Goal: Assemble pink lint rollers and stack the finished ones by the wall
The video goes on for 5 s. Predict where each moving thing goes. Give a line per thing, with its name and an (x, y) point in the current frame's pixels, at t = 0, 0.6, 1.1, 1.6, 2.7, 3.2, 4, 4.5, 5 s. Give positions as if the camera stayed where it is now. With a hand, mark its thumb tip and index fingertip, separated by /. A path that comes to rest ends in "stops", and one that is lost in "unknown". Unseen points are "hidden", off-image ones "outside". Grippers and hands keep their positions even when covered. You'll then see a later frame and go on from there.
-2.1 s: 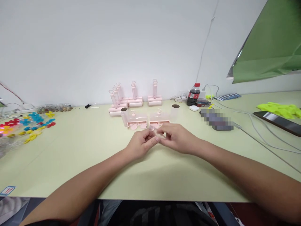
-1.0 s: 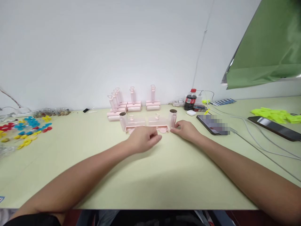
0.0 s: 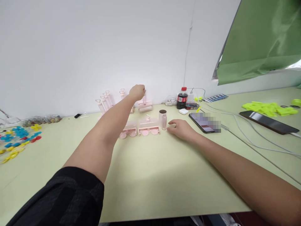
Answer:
clear pink handle tube: (144, 99) (132, 111) (94, 125) (82, 132) (157, 141) hidden hidden (180, 153) (183, 156)
translucent roller cover: (146, 109) (168, 114) (104, 101) (120, 146) (115, 142) stops
white lint roll: hidden hidden (113, 111) (81, 104) (146, 117) (149, 140) (156, 151) (144, 141) (145, 142)
pink roller frame: (145, 105) (156, 111) (103, 122) (79, 114) (145, 125) (152, 138) (158, 152) (159, 151) (163, 161)
round pink end cap: hidden hidden hidden hidden hidden hidden hidden (146, 138) (134, 138)
pink handle cap with heart loop: (143, 90) (109, 111) (92, 133) (79, 150) (163, 154) hidden hidden (196, 159) (202, 160)
left hand: (144, 90)/(144, 91) (117, 102)/(114, 110) (109, 126)/(107, 127) (92, 116)/(95, 121) (146, 148)/(146, 150) (157, 146)/(154, 132) (159, 159)/(159, 147) (153, 147)/(149, 134) (144, 145)/(136, 135)
right hand: (168, 127)/(168, 124) (166, 116)/(166, 105) (120, 109)/(122, 92) (126, 149)/(124, 142) (143, 132)/(147, 134) (156, 146)/(152, 137) (157, 158)/(160, 152) (161, 131)/(161, 132) (166, 138)/(166, 139)

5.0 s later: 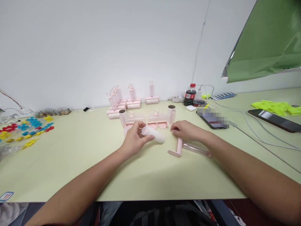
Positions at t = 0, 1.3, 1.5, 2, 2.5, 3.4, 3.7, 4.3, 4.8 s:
translucent roller cover: (129, 129) (129, 129) (129, 129) (129, 129) (129, 129) (129, 129) (129, 129) (137, 131) (138, 129)
white lint roll: (154, 134) (155, 132) (153, 131) (158, 132) (165, 125) (167, 122) (167, 122) (166, 122) (165, 124)
round pink end cap: (144, 131) (139, 130) (138, 129) (142, 132) (149, 137) (144, 149) (140, 147) stops
round pink end cap: hidden (169, 132) (167, 130) (166, 139) (166, 135) hidden hidden (131, 149) (131, 149)
left hand: (154, 137)/(146, 128) (152, 132)/(138, 127) (151, 130)/(137, 127) (155, 132)/(142, 129) (157, 136)/(153, 137) (141, 147)/(136, 149) (135, 144)/(132, 147) (138, 135)/(139, 128) (139, 134)/(140, 126)
right hand: (174, 132)/(173, 134) (167, 134)/(161, 129) (167, 133)/(160, 126) (164, 132)/(156, 128) (167, 128)/(159, 126) (171, 125)/(163, 121) stops

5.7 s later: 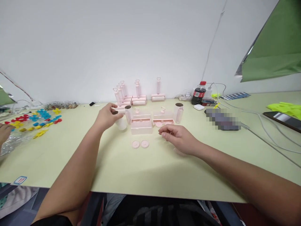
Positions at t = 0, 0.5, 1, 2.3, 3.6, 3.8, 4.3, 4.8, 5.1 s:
clear pink handle tube: hidden hidden hidden (173, 144) (168, 146) (167, 146) (162, 142) (140, 169) (133, 161)
white lint roll: (119, 120) (125, 123) (124, 119) stops
pink roller frame: hidden hidden hidden (164, 147) (158, 145) (157, 145) (154, 145) (141, 125) (144, 133)
left hand: (123, 114)/(117, 109) (129, 124)/(126, 109) (140, 137)/(140, 135) (168, 145)/(163, 148) (164, 142)/(166, 141) (165, 143)/(167, 142) (158, 139)/(157, 136) (140, 127)/(138, 130) (140, 131)/(139, 133)
right hand: (162, 134)/(159, 135) (163, 138)/(160, 140) (163, 139)/(160, 140) (169, 152)/(164, 148) (164, 153)/(172, 153) (162, 152)/(173, 152) (161, 147)/(171, 151) (141, 175)/(145, 162) (131, 167)/(136, 156)

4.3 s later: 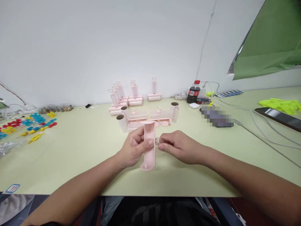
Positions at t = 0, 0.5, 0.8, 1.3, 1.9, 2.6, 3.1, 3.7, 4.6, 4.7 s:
clear pink handle tube: (159, 142) (138, 169) (130, 162) (129, 171) (129, 161) (130, 160) (129, 157) (132, 155) (132, 126) (130, 127)
pink roller frame: (149, 146) (138, 125) (141, 133) (142, 140) (140, 138) (139, 138) (139, 137) (139, 136) (132, 137) (132, 137)
round pink end cap: (141, 144) (141, 144) (141, 144) (142, 145) (142, 140) (143, 139) (143, 138) hidden hidden hidden
round pink end cap: (133, 145) (133, 145) (132, 144) (132, 147) (132, 141) (133, 140) (134, 139) (133, 139) stops
left hand: (154, 139)/(153, 136) (136, 128)/(134, 130) (137, 132)/(136, 133) (139, 137)/(136, 141) (133, 127)/(137, 127) (128, 137)/(125, 137) (128, 136)/(125, 137) (128, 136)/(124, 137) (130, 119)/(125, 128) (134, 122)/(128, 131)
right hand: (158, 147)/(168, 150) (139, 176)/(142, 163) (129, 168)/(134, 157) (130, 176)/(134, 162) (128, 166)/(133, 156) (128, 166)/(133, 154) (127, 162)/(132, 152) (131, 161)/(134, 153) (136, 136)/(143, 141) (135, 138)/(143, 142)

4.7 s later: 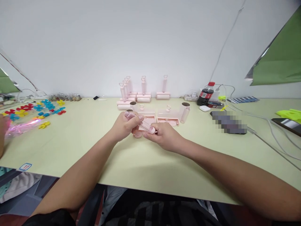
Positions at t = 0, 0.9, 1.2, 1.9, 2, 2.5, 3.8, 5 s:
clear pink handle tube: (140, 122) (124, 118) (125, 119) (127, 126) (127, 126) stops
pink handle cap with heart loop: (153, 130) (144, 118) (139, 118) stops
pink lint roller: (164, 91) (164, 91) (164, 91) (164, 91) (164, 91) (164, 91) (163, 92) (151, 107)
translucent roller cover: (163, 97) (163, 97) (163, 97) (163, 97) (163, 97) (163, 97) (162, 98) (143, 113)
left hand: (144, 117)/(137, 126) (131, 124)/(124, 123) (131, 126)/(126, 124) (129, 136)/(126, 132) (129, 136)/(126, 132) (130, 136)/(126, 133) (159, 179)/(165, 170) (160, 122)/(147, 113)
right hand: (143, 134)/(150, 139) (144, 119)/(145, 122) (141, 121)/(139, 119) (157, 131)/(155, 126) (156, 132)/(154, 127) (156, 133)/(152, 129) (161, 82)/(162, 79) (174, 124)/(177, 107)

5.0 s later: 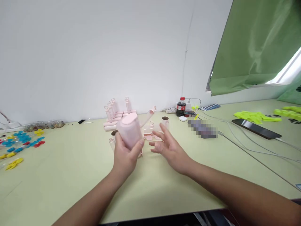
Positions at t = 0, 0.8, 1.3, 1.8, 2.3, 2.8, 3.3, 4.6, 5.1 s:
pink lint roller: (135, 126) (133, 132) (159, 131) (115, 131) (123, 134) (125, 136) (125, 135) (154, 147) (155, 148)
translucent roller cover: (128, 132) (126, 136) (170, 135) (159, 132) (154, 143) (154, 140) (154, 140) hidden hidden
left hand: (143, 139)/(131, 132) (141, 142)/(131, 134) (152, 159)/(146, 140) (112, 132)/(118, 144) (119, 132)/(122, 146) (121, 133)/(122, 146) (121, 132)/(122, 146) (156, 154)/(151, 143) (158, 159)/(150, 149)

